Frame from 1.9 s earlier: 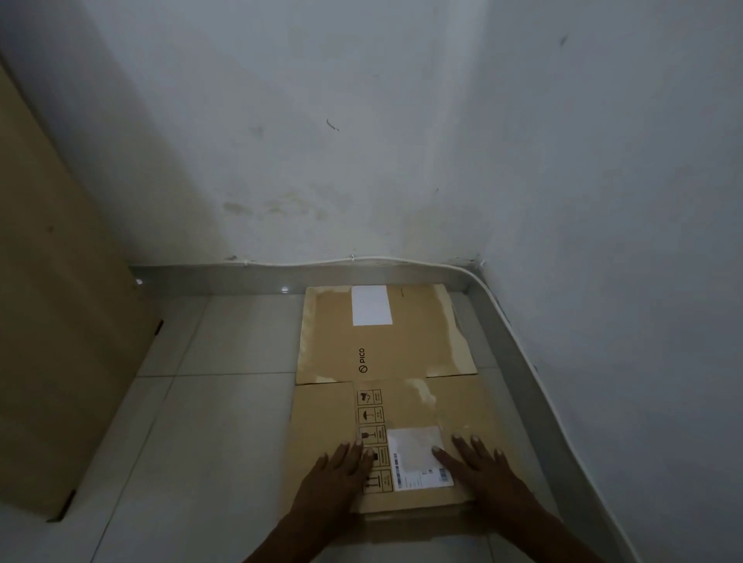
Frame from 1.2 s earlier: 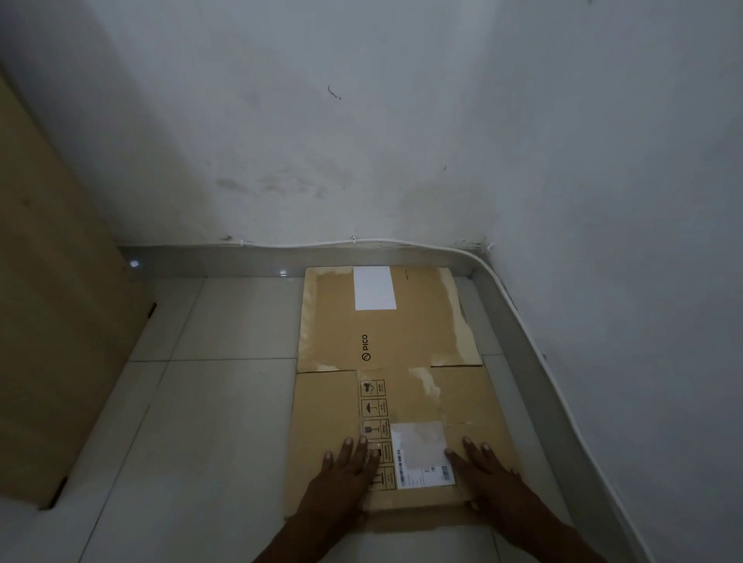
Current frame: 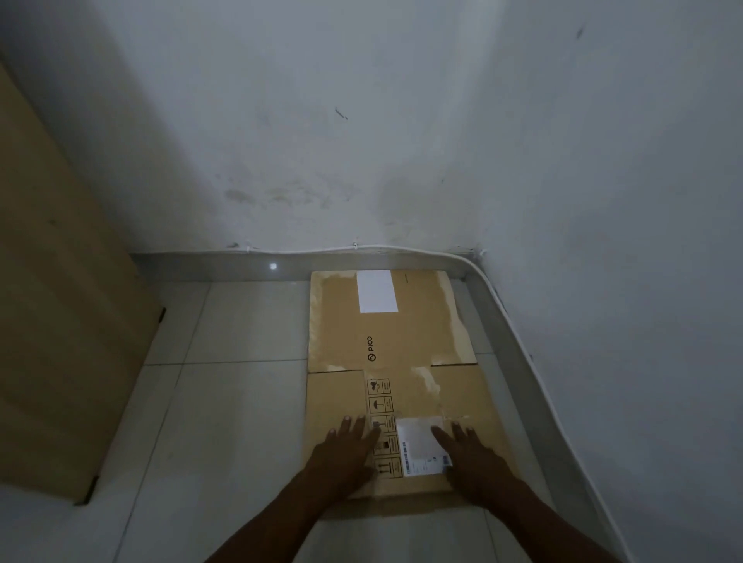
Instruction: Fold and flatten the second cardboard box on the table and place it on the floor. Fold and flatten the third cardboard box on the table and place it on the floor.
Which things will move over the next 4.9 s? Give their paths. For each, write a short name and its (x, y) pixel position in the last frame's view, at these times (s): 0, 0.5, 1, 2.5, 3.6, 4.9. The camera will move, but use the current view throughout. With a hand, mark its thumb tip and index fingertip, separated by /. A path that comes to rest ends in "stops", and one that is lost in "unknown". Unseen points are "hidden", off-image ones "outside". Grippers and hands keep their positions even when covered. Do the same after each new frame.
left hand: (370, 470)/(378, 421) (266, 180)/(305, 120) unknown
right hand: (446, 466)/(436, 422) (542, 194)/(474, 153) unknown

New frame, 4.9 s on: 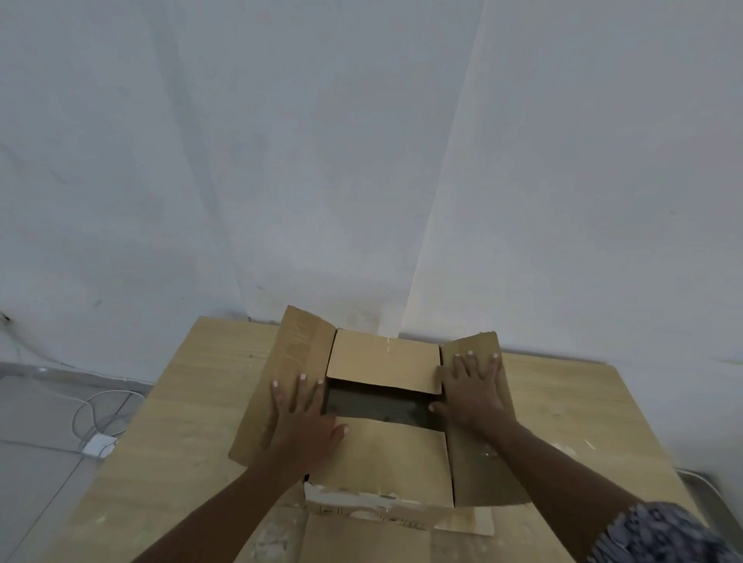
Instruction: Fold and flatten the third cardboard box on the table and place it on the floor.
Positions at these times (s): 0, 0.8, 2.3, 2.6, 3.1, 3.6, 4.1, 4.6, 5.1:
cardboard box with battery warning mark and torn patch: (383, 424) (382, 418) (365, 429) (338, 385) (398, 470) (396, 480) (394, 465) (395, 464) (396, 457)
left hand: (341, 437)/(322, 419) (329, 401)/(328, 403) (332, 381)/(335, 369) (321, 342)/(320, 316) (379, 453)/(388, 424) (383, 473)/(387, 427) (385, 454)/(386, 396) (395, 426)/(383, 372) (391, 402)/(377, 344)
right hand: (434, 401)/(443, 368) (436, 340)/(443, 340) (341, 355)/(344, 352) (364, 288)/(370, 293) (465, 413)/(467, 406) (398, 477)/(412, 429) (387, 408)/(401, 371) (387, 391)/(391, 347) (388, 391)/(404, 337)

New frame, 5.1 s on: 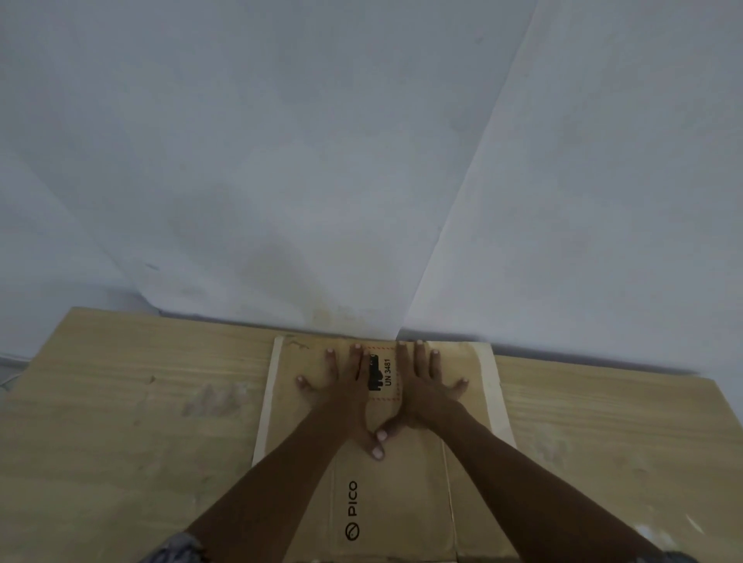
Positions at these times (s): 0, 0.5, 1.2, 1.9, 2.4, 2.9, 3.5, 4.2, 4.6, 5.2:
cardboard box with battery warning mark and torn patch: (389, 522) (392, 524) (390, 545) outside outside outside outside outside outside outside
left hand: (382, 459)/(362, 353) (385, 457)/(364, 348) (373, 442)/(334, 373) outside/(343, 541) outside outside outside outside outside outside
right hand: (378, 436)/(405, 342) (378, 434)/(397, 345) (404, 483)/(450, 409) outside outside outside outside unknown

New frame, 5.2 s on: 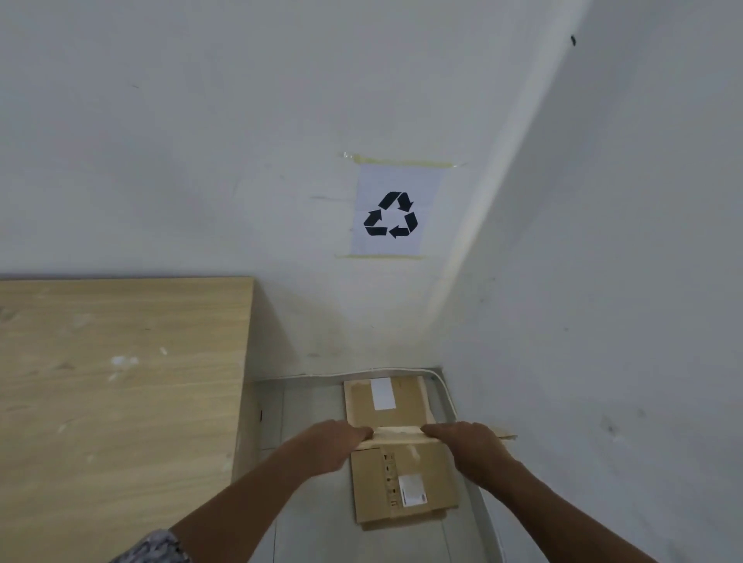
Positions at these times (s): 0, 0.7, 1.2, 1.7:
cardboard box with battery warning mark and torn patch: (397, 435) (422, 410) (400, 457) (401, 456)
left hand: (341, 440)/(370, 427) (390, 451)/(416, 421) (381, 495)/(399, 478) (387, 506)/(404, 491)
right hand: (448, 445)/(421, 425) (468, 477)/(451, 436) (431, 491)/(418, 472) (434, 501)/(421, 479)

